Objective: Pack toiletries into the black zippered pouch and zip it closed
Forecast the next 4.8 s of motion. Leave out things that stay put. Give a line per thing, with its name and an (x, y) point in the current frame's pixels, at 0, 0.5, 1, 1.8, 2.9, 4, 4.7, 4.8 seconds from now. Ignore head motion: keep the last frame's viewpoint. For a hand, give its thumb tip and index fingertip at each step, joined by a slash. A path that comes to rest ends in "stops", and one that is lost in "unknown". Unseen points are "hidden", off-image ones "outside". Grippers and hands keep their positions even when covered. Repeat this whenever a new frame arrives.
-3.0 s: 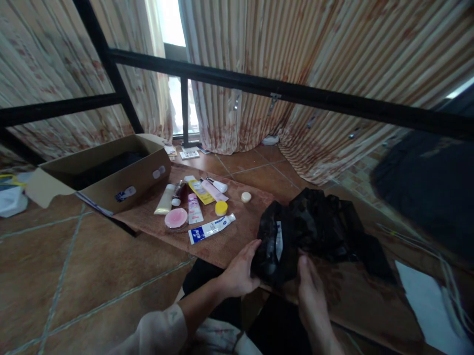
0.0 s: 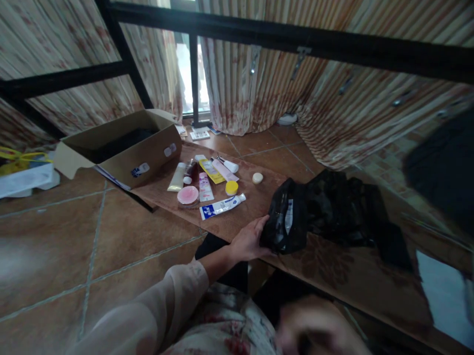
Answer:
left hand: (275, 258)/(272, 217) (270, 251)/(269, 216) (270, 250)/(271, 216) (271, 250)/(271, 217) (271, 247)/(271, 217) (264, 239)/(263, 243) stops
right hand: (282, 296)/(277, 298) (275, 257)/(277, 255) (273, 255)/(270, 261) (277, 255)/(272, 264) (283, 253)/(276, 260) (291, 245)/(286, 250) (288, 251)/(280, 259) (287, 253)/(279, 263)

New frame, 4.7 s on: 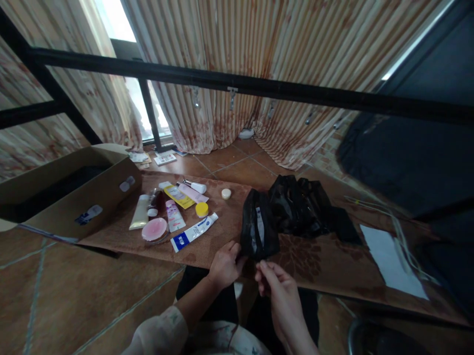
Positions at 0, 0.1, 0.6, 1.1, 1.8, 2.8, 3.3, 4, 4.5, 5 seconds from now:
black zippered pouch: (258, 226) (258, 226) (257, 228) (256, 228) (254, 229) (255, 228) (257, 229) (232, 230) (234, 228) (241, 237)
left hand: (243, 257)/(241, 259) (243, 258)/(241, 259) (247, 261)/(241, 230) (245, 257)/(242, 231) (247, 252)/(243, 238) (250, 256)/(243, 239) (246, 256)/(242, 231) (218, 259)/(213, 235) (221, 252)/(216, 236) (224, 254)/(217, 227)
right hand: (261, 263)/(257, 273) (261, 266)/(258, 278) (263, 268)/(265, 257) (259, 258)/(260, 252) (262, 261)/(260, 254) (260, 260)/(259, 253) (260, 259)/(261, 244) (229, 283)/(221, 263) (262, 237)/(263, 217) (271, 262)/(275, 237)

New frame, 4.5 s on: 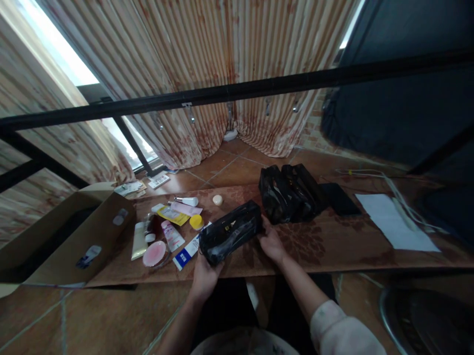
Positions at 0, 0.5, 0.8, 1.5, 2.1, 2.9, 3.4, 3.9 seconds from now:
black zippered pouch: (230, 232) (239, 239) (240, 239) (227, 242) (225, 242) (230, 243) stops
left hand: (222, 259)/(215, 245) (224, 261)/(212, 236) (225, 261)/(202, 231) (194, 243)/(197, 236) (197, 243)/(201, 238) (228, 237)/(241, 222) (230, 225)/(238, 219) (233, 232)/(238, 237)
right hand: (259, 234)/(256, 214) (272, 256)/(271, 231) (263, 258)/(260, 234) (230, 241)/(230, 238) (223, 239)/(215, 232) (242, 240)/(234, 233) (243, 239)/(235, 234) (241, 234)/(237, 226)

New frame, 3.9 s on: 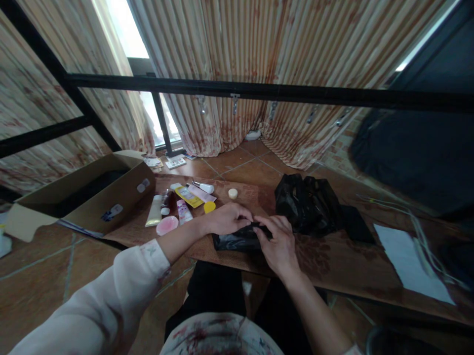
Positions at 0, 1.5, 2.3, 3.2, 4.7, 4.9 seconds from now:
black zippered pouch: (241, 236) (243, 225) (248, 228) (259, 209) (268, 201) (269, 200)
left hand: (249, 224)/(253, 231) (245, 208)/(244, 212) (224, 234)/(226, 221) (255, 235)/(252, 208) (261, 230)/(255, 204) (265, 228)/(254, 204)
right hand: (257, 228)/(253, 220) (288, 245)/(282, 243) (261, 263)/(262, 245) (263, 236)/(264, 228) (274, 233)/(277, 226) (290, 239)/(288, 233)

